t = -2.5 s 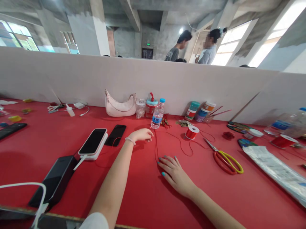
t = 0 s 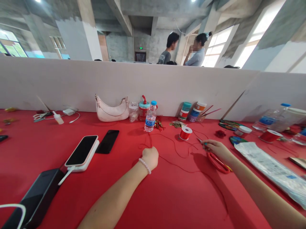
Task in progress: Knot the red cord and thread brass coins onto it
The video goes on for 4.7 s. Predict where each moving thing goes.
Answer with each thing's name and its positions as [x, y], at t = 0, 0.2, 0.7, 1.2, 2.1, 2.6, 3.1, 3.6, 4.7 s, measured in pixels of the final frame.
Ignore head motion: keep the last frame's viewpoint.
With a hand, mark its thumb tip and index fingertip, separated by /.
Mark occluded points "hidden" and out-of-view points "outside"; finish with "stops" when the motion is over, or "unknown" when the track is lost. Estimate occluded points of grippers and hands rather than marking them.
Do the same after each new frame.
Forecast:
red cord: [160, 156] [158, 155] [158, 156] [154, 153] [152, 152] [153, 151] [151, 152] stops
left hand: [156, 162]/[156, 157] [151, 159]/[151, 155] [149, 158]/[150, 156] [149, 152]/[146, 146] [147, 150]/[149, 150] [145, 147]/[147, 148] stops
right hand: [203, 144]/[200, 143] [200, 148]/[197, 148] [182, 156]/[183, 159] [175, 176]/[172, 178] [169, 175]/[168, 179] [164, 172]/[162, 174] [161, 173]/[158, 177] [160, 161]/[159, 164] [157, 162]/[157, 165]

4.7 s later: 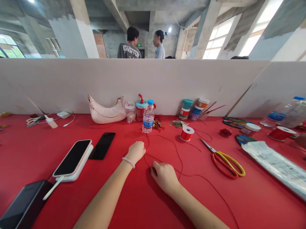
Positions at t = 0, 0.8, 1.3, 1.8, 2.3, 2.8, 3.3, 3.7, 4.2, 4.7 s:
red cord: [148, 155] [149, 154] [143, 153] [143, 154] [142, 154] [144, 152] [148, 145] [148, 144] [148, 140] [148, 140]
right hand: [155, 168]/[155, 171] [155, 167]/[156, 170] [156, 167]/[151, 160] [155, 164]/[161, 151] [175, 154]/[176, 145] [158, 164]/[160, 151] [164, 158]/[167, 148] [166, 157]/[170, 148] [170, 153]/[175, 146] [170, 153]/[175, 146]

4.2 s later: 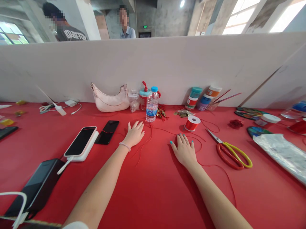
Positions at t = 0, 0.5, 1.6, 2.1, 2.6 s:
left hand: [144, 131]/[144, 124] [151, 137]/[148, 123] [153, 139]/[149, 123] stops

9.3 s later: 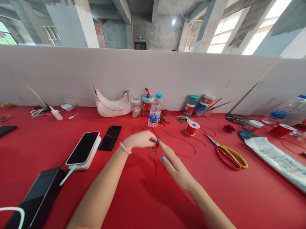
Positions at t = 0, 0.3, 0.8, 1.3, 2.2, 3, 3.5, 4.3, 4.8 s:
red cord: [157, 141] [156, 141] [155, 140] [155, 140] [162, 145] [158, 145] [157, 145] [155, 143] [157, 145]
left hand: [155, 146]/[154, 151] [137, 153]/[136, 154] [114, 139]/[117, 134] [118, 134]/[119, 135] [168, 145]/[170, 147] [156, 133]/[159, 133] [132, 126]/[132, 124] [142, 144]/[143, 148] [157, 154]/[158, 157]
right hand: [162, 158]/[159, 142] [157, 166]/[153, 153] [157, 169]/[153, 158] [157, 168]/[153, 158] [163, 158]/[161, 150] [162, 161]/[160, 163] [161, 161]/[160, 163] [162, 158]/[161, 159] [163, 157]/[160, 155]

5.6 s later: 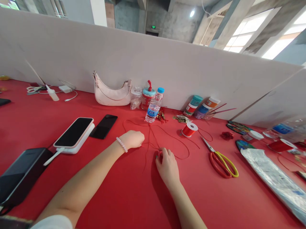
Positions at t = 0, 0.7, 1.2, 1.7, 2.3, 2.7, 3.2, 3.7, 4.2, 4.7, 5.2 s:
red cord: [149, 141] [150, 142] [150, 143] [150, 144] [149, 143] [150, 144] [152, 145] [153, 145] [153, 147] [150, 144] [149, 144]
left hand: [140, 143]/[139, 145] [146, 142]/[145, 143] [142, 143]/[143, 144] [140, 145]/[141, 145] [140, 143]/[142, 144] [146, 142]/[146, 143] [152, 141]/[151, 142] [157, 140]/[156, 141] [156, 142]/[157, 143] [143, 131]/[139, 131] [126, 131]/[127, 130]
right hand: [160, 157]/[158, 152] [152, 161]/[145, 155] [146, 162]/[149, 157] [156, 159]/[154, 161] [157, 157]/[155, 156] [156, 158]/[153, 158] [155, 160]/[151, 158] [160, 151]/[161, 140] [163, 151]/[159, 142] [169, 147]/[159, 141] [169, 148]/[160, 142]

